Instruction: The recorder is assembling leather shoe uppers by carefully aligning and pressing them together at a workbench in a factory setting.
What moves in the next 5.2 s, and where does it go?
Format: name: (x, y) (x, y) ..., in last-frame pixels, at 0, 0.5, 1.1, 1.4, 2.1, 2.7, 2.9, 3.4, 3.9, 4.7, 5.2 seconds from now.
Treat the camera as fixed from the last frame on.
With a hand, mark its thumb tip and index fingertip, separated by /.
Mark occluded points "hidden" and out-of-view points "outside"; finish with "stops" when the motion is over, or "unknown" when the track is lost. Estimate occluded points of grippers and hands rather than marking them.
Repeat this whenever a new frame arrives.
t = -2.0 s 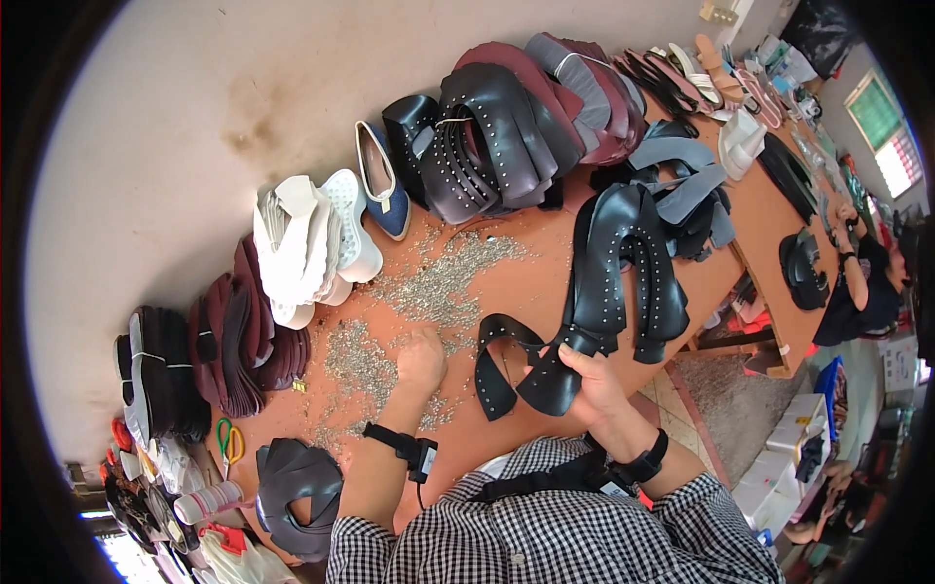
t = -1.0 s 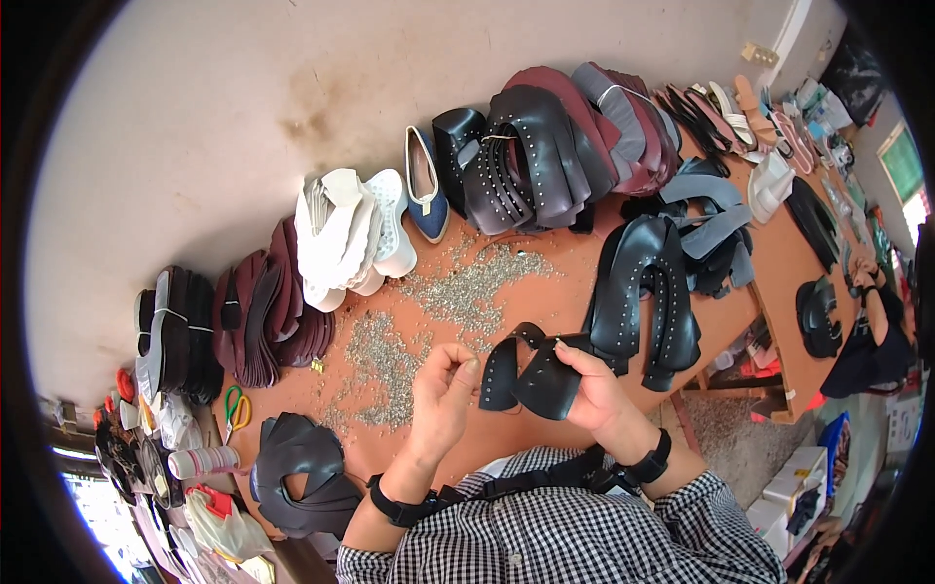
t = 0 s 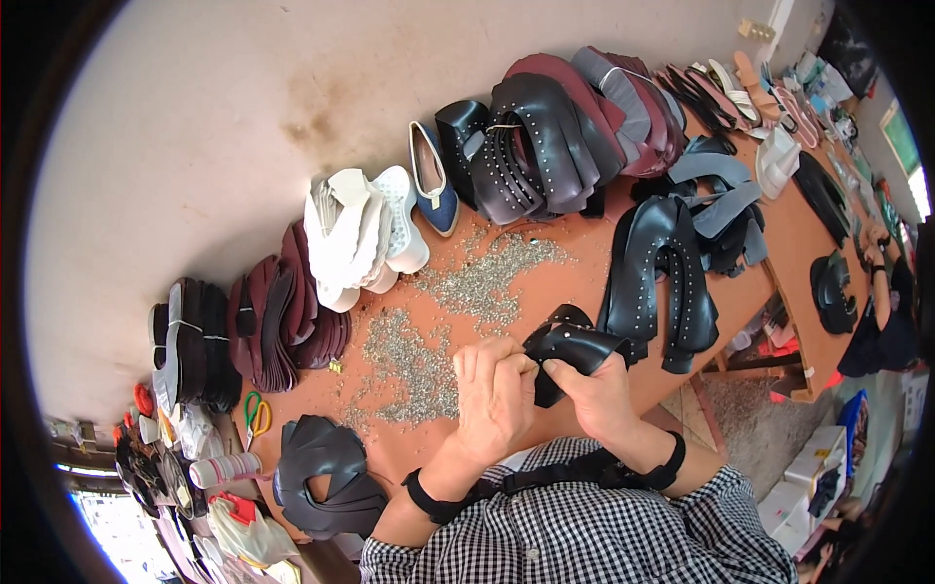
black studded leather shoe upper: (567, 347) (562, 345) (558, 351) (555, 357) (554, 362) (554, 355) stops
left hand: (525, 368)/(527, 363) (519, 362)/(520, 360) (530, 369)/(517, 364) (514, 352)/(509, 351) (464, 355)/(460, 349) (461, 352)/(455, 346) (462, 355)/(455, 346) (526, 369)/(523, 361) (526, 367)/(524, 360) (524, 362)/(521, 356) (519, 363)/(514, 358)
right hand: (547, 368)/(542, 348) (541, 363)/(535, 349) (538, 375)/(539, 350) (556, 361)/(561, 342) (557, 360)/(557, 349) (556, 355)/(555, 340) (554, 358)/(551, 342) (545, 363)/(538, 349) stops

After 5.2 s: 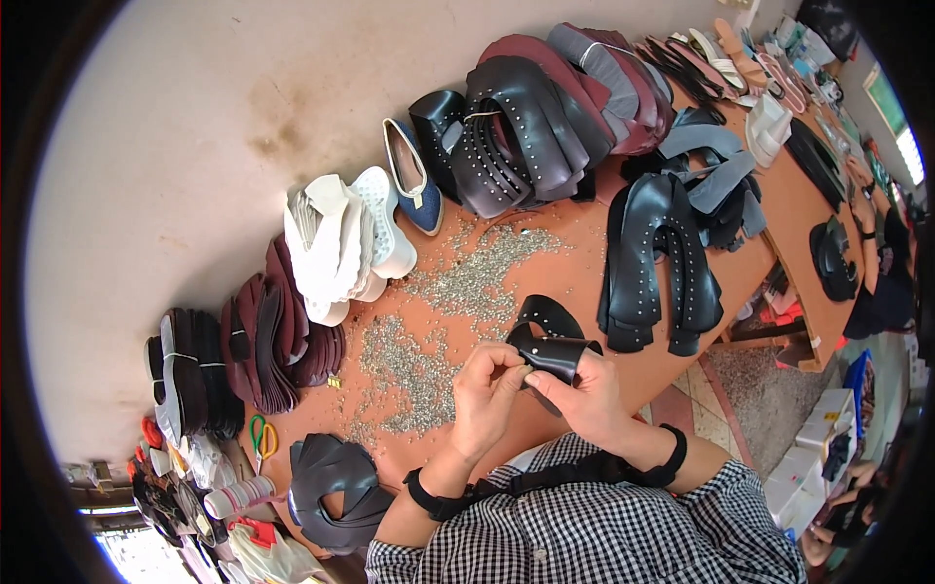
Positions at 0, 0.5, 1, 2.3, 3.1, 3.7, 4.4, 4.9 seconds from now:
left hand: (521, 367)/(514, 363) (537, 356)/(532, 357) (453, 354)/(446, 350) (449, 357)/(447, 351) (452, 354)/(445, 349) (522, 374)/(518, 367) (522, 376)/(514, 371) (532, 370)/(526, 363)
right hand: (533, 376)/(531, 354) (549, 372)/(549, 345) (573, 353)/(570, 328) (563, 368)/(553, 348) (551, 366)/(543, 341) (546, 367)/(542, 339) (542, 380)/(532, 357) (544, 378)/(539, 352)

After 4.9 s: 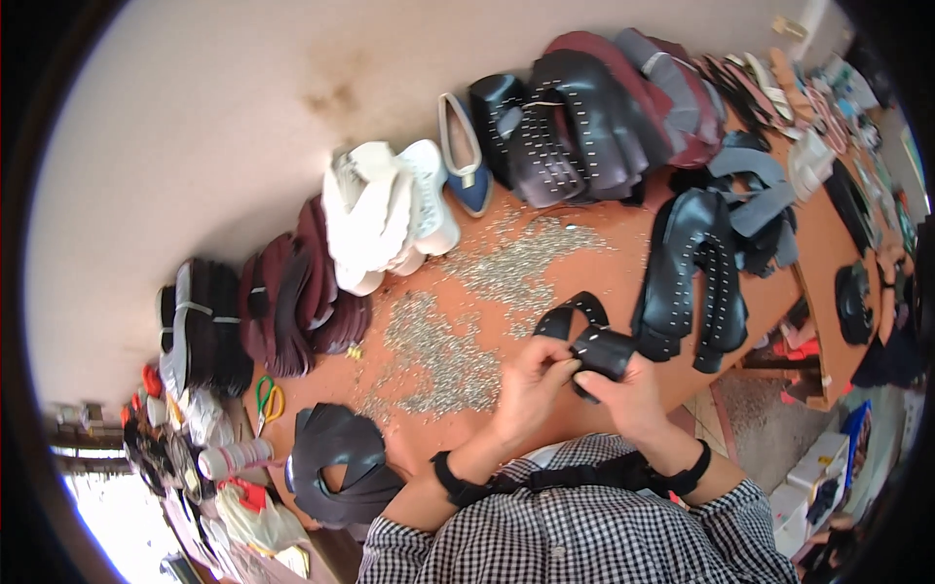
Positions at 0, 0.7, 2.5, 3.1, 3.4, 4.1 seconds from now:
black studded leather shoe upper: (595, 346) (667, 317) (611, 308) (611, 308) (612, 311) (617, 317)
left hand: (569, 363)/(565, 356) (493, 342)/(491, 339) (492, 304)/(491, 299) (493, 303)/(491, 297) (493, 304)/(489, 298) (563, 343)/(563, 336)
right hand: (582, 373)/(581, 347) (654, 325)/(654, 306) (603, 324)/(599, 312) (600, 328)/(595, 316) (597, 333)/(591, 321) (586, 343)/(582, 327)

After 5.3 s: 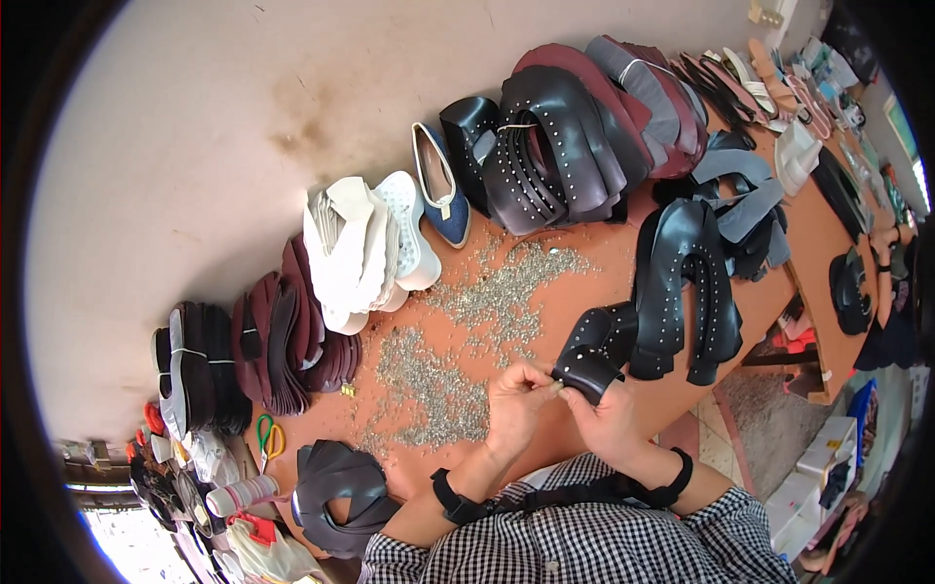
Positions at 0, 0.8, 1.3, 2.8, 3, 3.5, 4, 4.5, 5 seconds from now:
black studded leather shoe upper: (593, 355) (587, 350) (593, 357) (656, 365) (687, 332) (695, 268) (681, 282) stops
left hand: (557, 387)/(547, 384) (548, 376)/(530, 366) (548, 375)/(535, 369) (567, 322)/(564, 316) (563, 298)/(564, 290) (639, 346)/(652, 330) (584, 357)/(584, 335) (415, 463)/(405, 459) (335, 527)/(327, 537)
right hand: (569, 389)/(564, 372) (552, 376)/(551, 365) (554, 380)/(557, 364) (673, 399)/(672, 374) (713, 359)/(710, 328) (725, 330)/(725, 309) (715, 299)/(718, 296) (698, 223)/(686, 226) (690, 258)/(679, 257)

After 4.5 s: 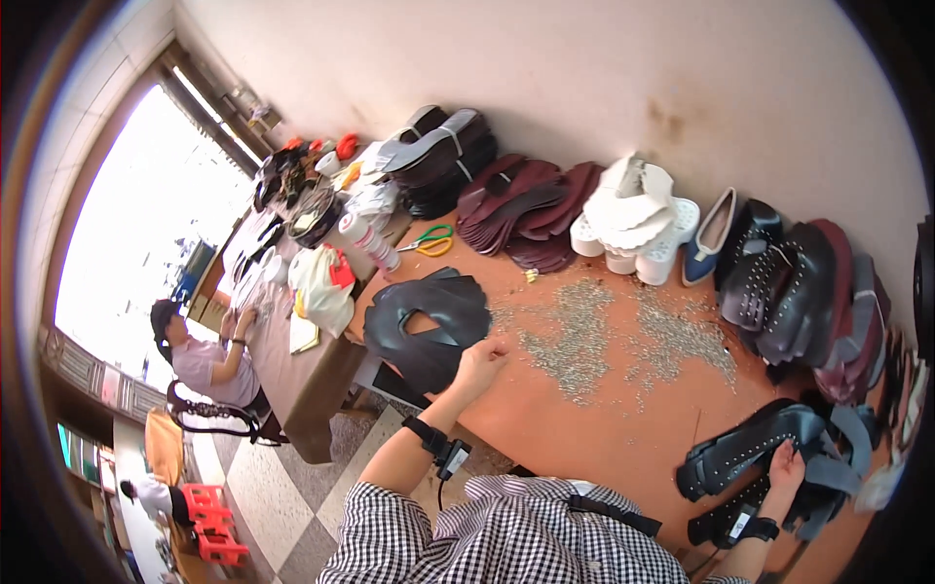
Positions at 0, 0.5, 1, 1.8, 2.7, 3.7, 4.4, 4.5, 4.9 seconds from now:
plain black leather shoe upper: (431, 299) (426, 304) (426, 302) (659, 405) (676, 410) (623, 370) (655, 412) (659, 414) (669, 383)
left hand: (506, 359)/(502, 350) (386, 332)/(370, 331) (395, 326)/(380, 319) (605, 407)/(616, 392) (552, 340)/(557, 340) (555, 339)/(559, 323) (553, 311)/(554, 312) (555, 314)/(556, 316) (527, 345)/(526, 343)
right hand: (798, 449)/(790, 443) (774, 457)/(769, 450) (670, 374)/(668, 370) (652, 365)/(638, 367) (698, 436)/(699, 416) (620, 382)/(622, 380) (663, 432)/(669, 440) (669, 433)/(676, 442) (684, 386)/(691, 377)

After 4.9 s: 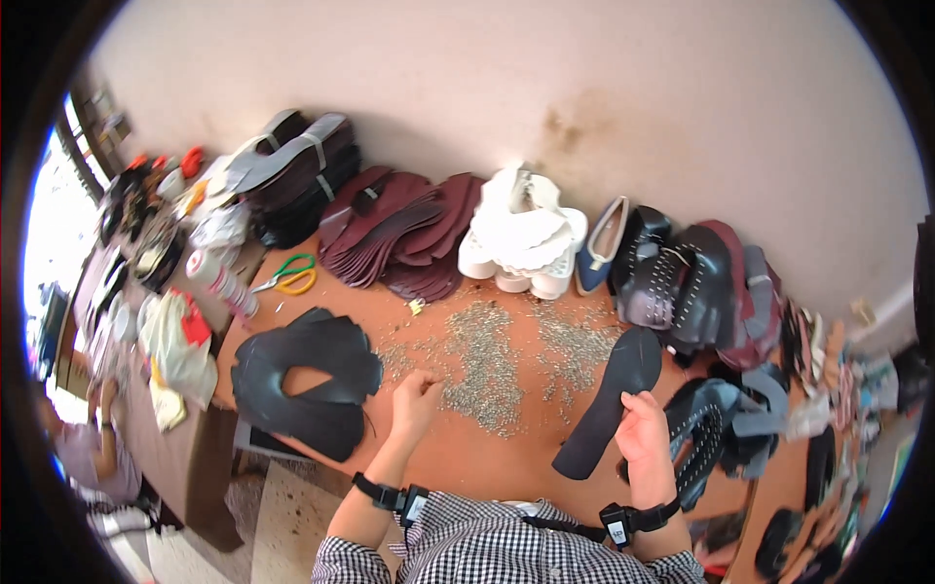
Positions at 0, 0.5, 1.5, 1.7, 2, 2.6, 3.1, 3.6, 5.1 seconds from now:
plain black leather shoe upper: (614, 397) (582, 397) (604, 416) (598, 419) (589, 415) (573, 424) (605, 447) (604, 427) (559, 430)
left hand: (436, 382)/(434, 380) (398, 575)/(403, 571) (471, 509)/(478, 509) (449, 504)/(455, 504) (412, 509)/(418, 507) (314, 467)/(312, 459) (503, 429)/(491, 386) (567, 387)/(554, 347) (458, 363)/(456, 357)
right hand: (625, 396)/(631, 386) (583, 404)/(581, 394) (602, 429)/(599, 427) (595, 432)/(592, 430) (587, 425)/(584, 421) (576, 430)/(573, 418) (608, 455)/(615, 459) (617, 424)/(618, 420) (560, 426)/(569, 423)

